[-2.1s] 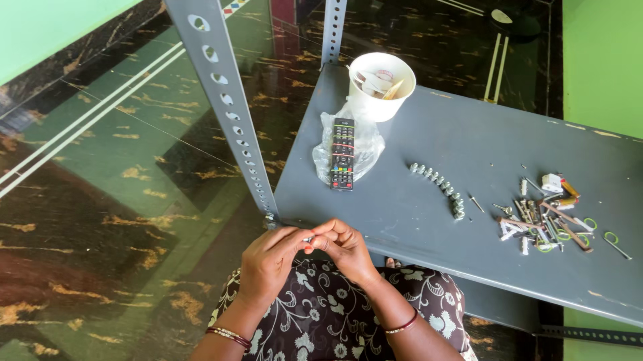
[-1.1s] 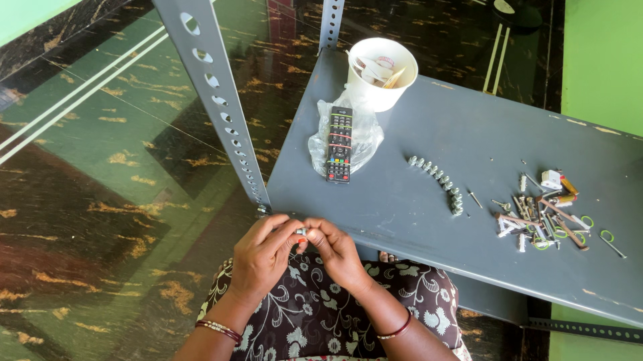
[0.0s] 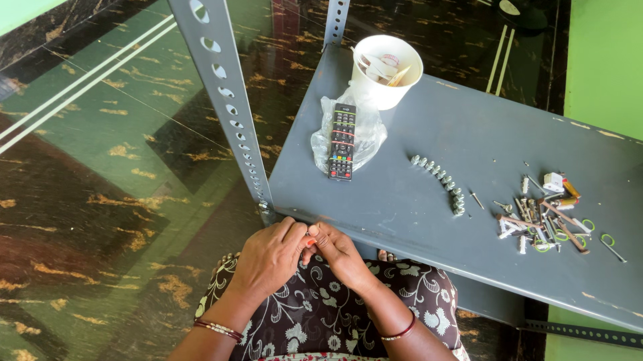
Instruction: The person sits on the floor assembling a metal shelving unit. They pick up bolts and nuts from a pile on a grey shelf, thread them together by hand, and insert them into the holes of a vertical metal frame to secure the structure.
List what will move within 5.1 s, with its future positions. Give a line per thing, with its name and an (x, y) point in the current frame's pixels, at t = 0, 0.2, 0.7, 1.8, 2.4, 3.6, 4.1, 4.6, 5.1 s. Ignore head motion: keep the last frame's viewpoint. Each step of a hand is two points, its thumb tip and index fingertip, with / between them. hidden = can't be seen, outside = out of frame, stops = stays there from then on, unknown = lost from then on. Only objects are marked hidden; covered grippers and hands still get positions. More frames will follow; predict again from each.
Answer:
left hand: (309, 236)/(301, 234) (306, 231)/(299, 234) (303, 236)/(302, 222) (312, 236)/(306, 224) (315, 242)/(307, 221) stops
right hand: (316, 229)/(302, 242) (314, 230)/(303, 240) (317, 227)/(308, 237) (319, 226)/(313, 234) (320, 228)/(314, 233) (323, 227)/(318, 233) stops

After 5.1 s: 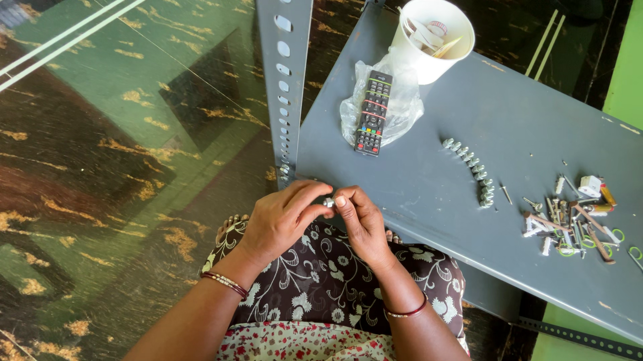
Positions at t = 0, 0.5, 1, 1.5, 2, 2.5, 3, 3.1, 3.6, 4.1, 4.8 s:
left hand: (328, 209)/(325, 188) (329, 210)/(326, 192) (330, 214)/(322, 194) (330, 214)/(319, 197) (330, 214)/(321, 196) (329, 214)/(317, 197) (328, 213)/(318, 196) (329, 213)/(318, 196) (327, 210)/(317, 194) (323, 207)/(319, 195) (316, 198)/(306, 204)
right hand: (341, 199)/(334, 203) (340, 199)/(333, 203) (338, 199)/(333, 203) (338, 198)/(332, 202) (338, 198)/(332, 203) (337, 199)/(331, 203) (336, 199)/(329, 203) (335, 199)/(330, 203) (336, 201)/(323, 209) (336, 200)/(324, 207) (319, 214)/(315, 205)

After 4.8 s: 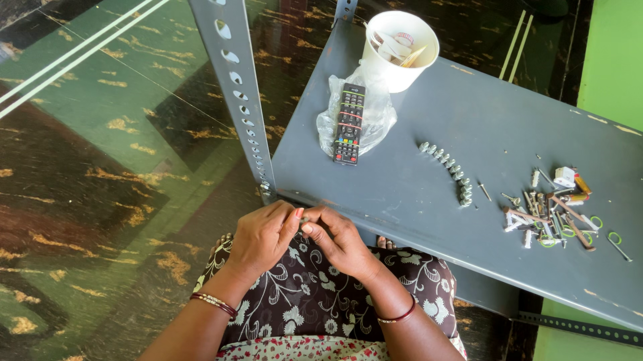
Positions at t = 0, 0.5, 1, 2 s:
left hand: (300, 211)/(291, 219) (304, 216)/(300, 194) (302, 213)/(297, 204) (293, 207)/(295, 203)
right hand: (305, 227)/(301, 218) (315, 216)/(309, 211) (313, 219)/(306, 214) (309, 221)/(306, 214)

